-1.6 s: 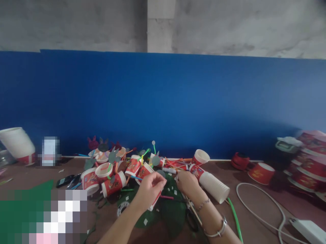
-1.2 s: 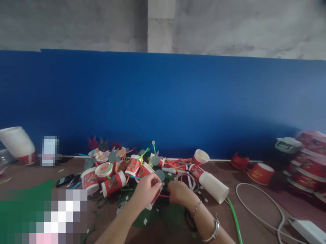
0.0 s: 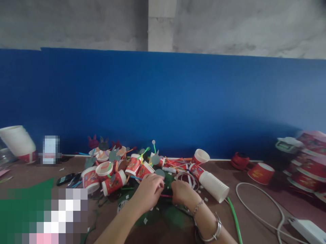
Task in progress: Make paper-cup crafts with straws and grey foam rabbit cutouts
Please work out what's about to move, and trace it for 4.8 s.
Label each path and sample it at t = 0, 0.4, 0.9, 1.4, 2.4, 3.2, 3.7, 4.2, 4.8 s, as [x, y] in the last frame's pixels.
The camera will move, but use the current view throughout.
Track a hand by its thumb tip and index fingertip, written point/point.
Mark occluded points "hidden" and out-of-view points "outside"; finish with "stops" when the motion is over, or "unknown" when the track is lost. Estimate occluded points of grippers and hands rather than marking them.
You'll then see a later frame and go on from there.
red paper cup with blue and pink straws: [150, 203] [148, 207] [143, 203] [134, 191] stops
left hand: [162, 188]/[165, 191] [159, 187]/[162, 191] [152, 179]/[154, 184] [138, 171]/[140, 176] [160, 176]/[157, 176] [161, 176]/[156, 175] [163, 179]/[157, 175] [161, 173]/[159, 175] [161, 171]/[160, 180]
right hand: [178, 202]/[173, 193] [178, 199]/[173, 192] [178, 200]/[173, 194] [179, 202]/[173, 195] [162, 173]/[163, 173] [162, 175]/[163, 174] [163, 176]/[163, 175] [165, 176]/[163, 167] [165, 180]/[162, 169]

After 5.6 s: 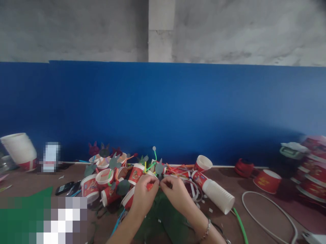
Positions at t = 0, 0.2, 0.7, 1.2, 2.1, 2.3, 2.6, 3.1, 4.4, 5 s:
white glue pen: hidden hidden hidden hidden hidden hidden hidden [171, 178] [170, 177] [163, 180]
small grey foam rabbit ear: [160, 181] [160, 181] [160, 181] [161, 182] [161, 179] [163, 178] [168, 177] [161, 193] hidden hidden
left hand: [157, 181]/[159, 185] [157, 181]/[159, 187] [157, 181]/[159, 187] [158, 181]/[159, 187] [159, 182]/[160, 187] [157, 178]/[159, 175] [134, 173]/[135, 168] [139, 178]/[140, 178] [149, 176]/[149, 181] [149, 177]/[150, 180]
right hand: [162, 183]/[161, 190] [163, 183]/[162, 190] [162, 183]/[162, 190] [163, 183]/[164, 189] [164, 180]/[163, 181] [166, 177]/[167, 180] [170, 175]/[173, 179] [162, 200]/[160, 200] [176, 179]/[173, 175] [165, 181]/[163, 179]

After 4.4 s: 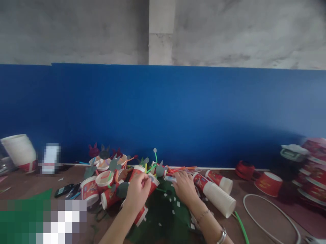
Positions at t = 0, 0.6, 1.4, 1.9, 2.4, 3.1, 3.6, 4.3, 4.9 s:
white glue pen: [171, 179] [163, 181] hidden hidden hidden hidden hidden hidden hidden
small grey foam rabbit ear: hidden hidden [162, 185] [166, 182] [168, 178] [166, 181] [165, 181] [164, 183] [161, 179]
left hand: [149, 178]/[150, 183] [149, 179]/[150, 182] [151, 184]/[155, 187] [133, 195]/[136, 180] [164, 235]/[173, 216] [162, 231]/[171, 218] [161, 228]/[171, 219] [164, 229]/[173, 220] [156, 213]/[164, 211]
right hand: [176, 180]/[173, 177] [165, 183]/[163, 181] [162, 188]/[157, 181] [167, 184]/[163, 184] [168, 174]/[168, 176] [165, 179]/[165, 180] [165, 180]/[164, 180] [167, 188]/[163, 176] [167, 184]/[161, 170]

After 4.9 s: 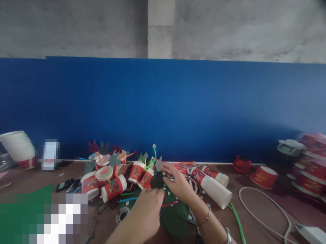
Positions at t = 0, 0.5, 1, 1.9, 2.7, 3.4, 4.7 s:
red paper cup with blue and pink straws: hidden [133, 204] [133, 205] [132, 208] [133, 217] stops
red paper cup with grey rabbit and yellow and green straws: [147, 179] [147, 179] [147, 179] [157, 173] [129, 162] stops
thin white tape roll: [189, 185] [189, 185] [189, 185] [189, 185] [189, 185] [189, 185] [178, 175]
left hand: [155, 206]/[162, 204] [129, 188]/[139, 184] [130, 186]/[137, 185] [150, 188]/[148, 178] [152, 190]/[150, 181] [153, 192]/[158, 183] [157, 179]/[161, 177]
right hand: [166, 179]/[160, 165] [170, 209]/[166, 207] [171, 199]/[167, 196] [173, 169]/[171, 170] [168, 196]/[165, 200] [171, 205]/[166, 200] [177, 180]/[175, 179]

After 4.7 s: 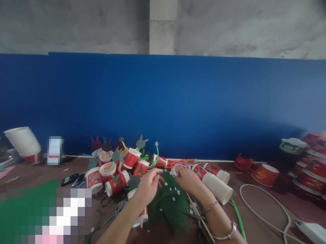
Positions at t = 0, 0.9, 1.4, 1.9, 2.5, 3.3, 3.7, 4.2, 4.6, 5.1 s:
thin white tape roll: [179, 171] [168, 169] [168, 170] [168, 171] [168, 171] [168, 170] [184, 173] [189, 179] stops
small grey foam rabbit ear: [160, 175] [156, 173] [155, 174] [154, 174] [157, 176] [154, 169] [153, 168] [156, 171] [166, 174] [157, 175]
left hand: [159, 175]/[163, 173] [160, 173]/[162, 168] [161, 176]/[162, 173] [161, 177]/[160, 169] [159, 177]/[161, 178] [158, 169]/[157, 172] [153, 163]/[157, 170] [154, 163]/[161, 170] unknown
right hand: [179, 176]/[177, 175] [168, 176]/[165, 175] [168, 177]/[165, 176] [167, 178]/[164, 178] [166, 175]/[165, 178] [167, 172]/[166, 174] [180, 173]/[178, 174] [161, 169]/[163, 174] [165, 172]/[164, 175] [161, 175]/[159, 177]

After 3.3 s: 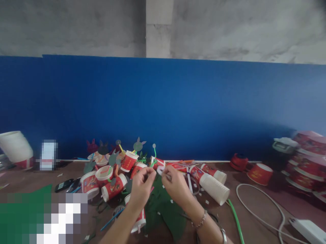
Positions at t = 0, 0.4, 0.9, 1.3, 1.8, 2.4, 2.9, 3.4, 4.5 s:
thin white tape roll: [166, 171] [182, 174] [187, 180] stops
small grey foam rabbit ear: [152, 171] [150, 170] [154, 173] [164, 176] [155, 177] [156, 176] [158, 171] stops
left hand: [155, 171]/[155, 174] [150, 166]/[155, 172] [152, 166]/[158, 172] unknown
right hand: [164, 174]/[163, 176] [178, 174]/[176, 175] [159, 171]/[161, 176] [163, 174]/[161, 177] [159, 178]/[157, 180] [159, 175]/[158, 181] [163, 169]/[163, 170] [162, 170]/[162, 173] [163, 170]/[162, 169]

